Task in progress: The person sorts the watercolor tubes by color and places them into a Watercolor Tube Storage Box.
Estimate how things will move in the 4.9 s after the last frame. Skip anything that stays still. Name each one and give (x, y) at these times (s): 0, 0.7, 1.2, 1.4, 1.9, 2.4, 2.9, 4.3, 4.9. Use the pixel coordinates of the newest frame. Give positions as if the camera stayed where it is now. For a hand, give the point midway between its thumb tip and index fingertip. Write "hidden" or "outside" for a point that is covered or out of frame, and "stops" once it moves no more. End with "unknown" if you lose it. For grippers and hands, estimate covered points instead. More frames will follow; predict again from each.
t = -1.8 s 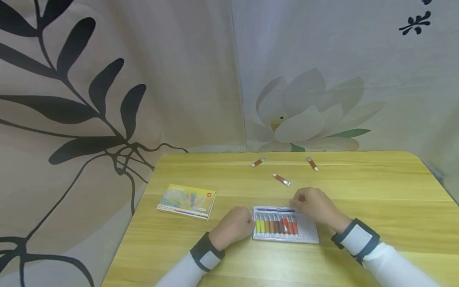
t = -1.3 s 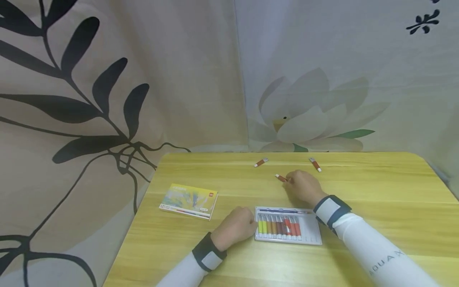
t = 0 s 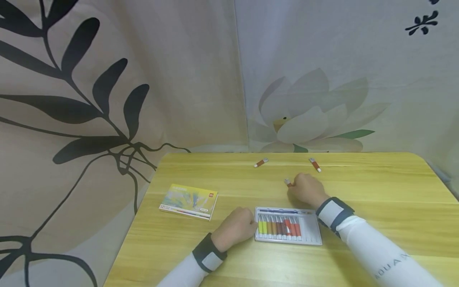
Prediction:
dark red watercolor tube: (289, 183) (294, 187) (300, 203) (301, 212) (302, 226) stops
right hand: (291, 191) (296, 194) (299, 213) (301, 223) (302, 234) (299, 230) (302, 236) (305, 203) (311, 165)

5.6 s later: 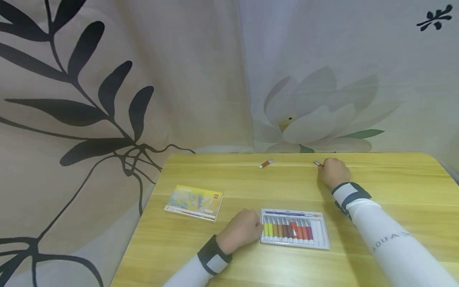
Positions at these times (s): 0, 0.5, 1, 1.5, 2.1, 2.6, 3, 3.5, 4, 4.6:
dark red watercolor tube: (318, 164) (320, 172) (321, 189) (315, 215) (314, 229) stops
right hand: (320, 169) (321, 180) (319, 196) (313, 222) (310, 235) (309, 234) (313, 240) (313, 240) (313, 239) (312, 236)

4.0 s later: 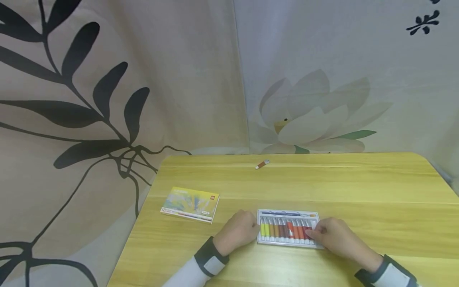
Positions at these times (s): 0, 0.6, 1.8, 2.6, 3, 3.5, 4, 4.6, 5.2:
dark red watercolor tube: (262, 165) (262, 165) (261, 165) (273, 172) (285, 179) (304, 198) (316, 230) stops
right hand: (309, 238) (308, 235) (259, 167) (275, 176) (286, 187) (305, 209) (318, 234) (314, 236) (316, 238)

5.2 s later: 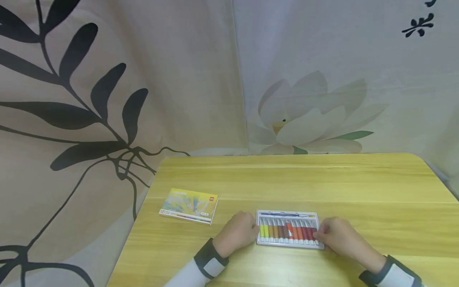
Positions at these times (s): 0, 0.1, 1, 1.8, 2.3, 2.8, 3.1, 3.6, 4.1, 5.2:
dark red watercolor tube: (305, 232) (305, 232) (305, 232) (305, 232) (305, 232) (311, 231) (316, 231) (329, 228) (329, 222) (310, 212)
dark red watercolor tube: (310, 232) (310, 232) (310, 232) (310, 232) (310, 232) (316, 232) (321, 231) (334, 228) (334, 223) (314, 213)
dark red watercolor tube: (315, 231) (315, 231) (314, 231) (315, 230) (315, 232) (321, 231) (327, 231) (339, 229) (339, 224) (319, 214)
white tray of watercolor tubes: (289, 230) (289, 230) (289, 230) (289, 230) (289, 230) (295, 229) (300, 228) (312, 224) (314, 218) (295, 208)
yellow cardboard box sleeve: (189, 206) (189, 206) (189, 206) (189, 206) (189, 206) (189, 206) (189, 206) (190, 206) (200, 204) (237, 204)
left hand: (251, 231) (251, 231) (251, 231) (251, 231) (251, 231) (233, 217) (196, 208) (169, 210) (180, 208) (214, 210)
right hand: (314, 238) (314, 239) (315, 237) (314, 236) (315, 232) (321, 232) (327, 231) (339, 228) (339, 222) (320, 214)

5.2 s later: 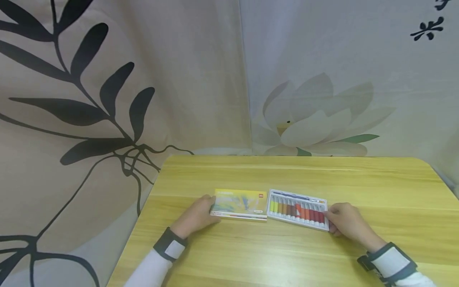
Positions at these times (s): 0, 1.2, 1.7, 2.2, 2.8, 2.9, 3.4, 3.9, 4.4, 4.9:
dark red watercolor tube: (312, 214) (315, 219) (315, 218) (314, 218) (308, 219) (307, 219) (303, 220) (298, 220) (293, 221) hidden
dark red watercolor tube: (316, 215) (320, 220) (319, 219) (319, 218) (313, 219) (312, 219) (308, 220) (302, 220) (297, 221) hidden
dark red watercolor tube: (321, 216) (324, 220) (324, 220) (324, 219) (318, 219) (317, 219) (312, 221) (307, 221) (301, 221) (297, 220)
white tray of watercolor tubes: (298, 210) (301, 214) (301, 214) (300, 215) (295, 216) (294, 216) (290, 218) (289, 217) (294, 218) (299, 218)
yellow cardboard box sleeve: (240, 204) (243, 205) (243, 205) (243, 209) (249, 213) (251, 212) (253, 213) (258, 214) (263, 215) (267, 215)
left hand: (216, 209) (220, 209) (219, 209) (226, 210) (230, 212) (231, 213) (235, 214) (238, 214) (243, 216) (247, 217)
right hand: (322, 217) (324, 219) (324, 219) (323, 217) (317, 218) (316, 219) (312, 221) (306, 220) (302, 221) (298, 219)

